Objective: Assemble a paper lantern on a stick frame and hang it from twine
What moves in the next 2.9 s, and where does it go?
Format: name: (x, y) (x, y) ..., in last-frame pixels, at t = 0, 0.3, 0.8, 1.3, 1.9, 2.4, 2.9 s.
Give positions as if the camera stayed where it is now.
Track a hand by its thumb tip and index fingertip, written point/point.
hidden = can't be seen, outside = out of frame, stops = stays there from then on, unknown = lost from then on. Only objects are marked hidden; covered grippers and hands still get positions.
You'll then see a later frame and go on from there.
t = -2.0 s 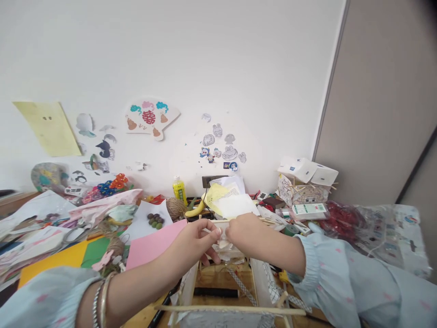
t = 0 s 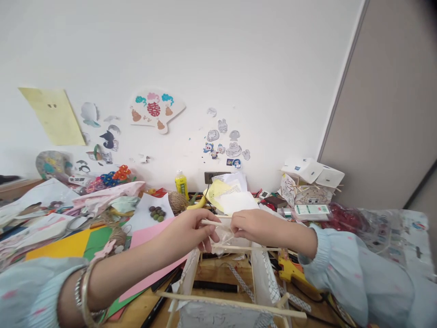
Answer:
white tassel in clear sleeve: (220, 229) (219, 229) (225, 260) (213, 216) (206, 198) (205, 195) (224, 186)
left hand: (221, 229)/(220, 228) (215, 229)/(215, 230) (221, 264)/(233, 276) (207, 210)/(212, 213) (201, 189)/(206, 193) (199, 183)/(204, 185) (224, 171)/(222, 168)
right hand: (233, 235)/(234, 235) (234, 233)/(234, 236) (222, 231)/(221, 235) (228, 250)/(222, 245) (230, 255)/(227, 255) (231, 256)/(228, 254) (225, 218)/(222, 211)

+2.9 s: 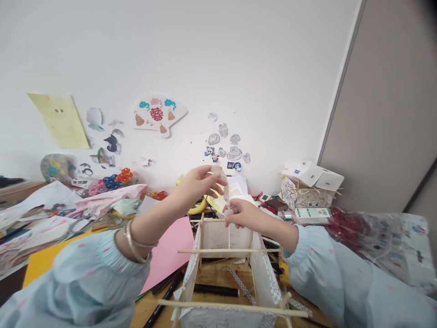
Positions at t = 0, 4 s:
stick and paper lantern: (227, 277) (215, 203)
white tassel in clear sleeve: (225, 189) (206, 224)
left hand: (225, 174)/(223, 171) (187, 306)/(173, 218)
right hand: (226, 221)/(223, 214) (259, 193)/(253, 205)

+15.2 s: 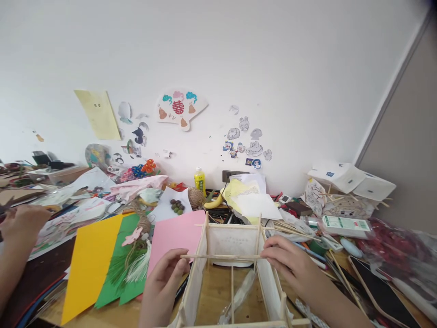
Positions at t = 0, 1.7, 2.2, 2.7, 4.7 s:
thin wooden stick: (224, 257) (231, 257) (236, 257) (242, 256) hidden
yellow hot glue gun: (330, 291) (330, 291) (330, 291) (313, 281) (325, 260)
right hand: (269, 258)/(259, 263) (278, 262)/(273, 263) (298, 261)/(290, 245) (329, 300)/(312, 281) (320, 265)/(311, 257)

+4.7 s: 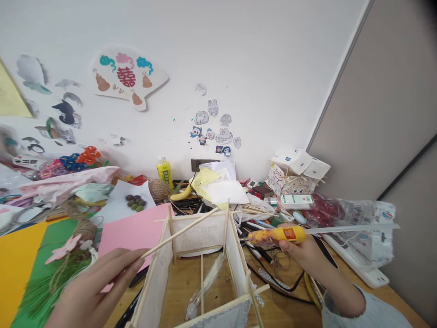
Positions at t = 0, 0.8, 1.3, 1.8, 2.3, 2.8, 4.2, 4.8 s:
thin wooden stick: hidden (212, 241) (212, 245) (211, 246) (207, 246) (199, 252) (190, 256) (196, 255)
yellow hot glue gun: (281, 235) (289, 240) (290, 240) (312, 241) (332, 225) hidden (86, 254) (165, 212)
right hand: (277, 240)/(271, 233) (281, 247)/(276, 249) (281, 249)/(282, 255) (303, 247)/(291, 241) (319, 228)/(308, 236) unknown

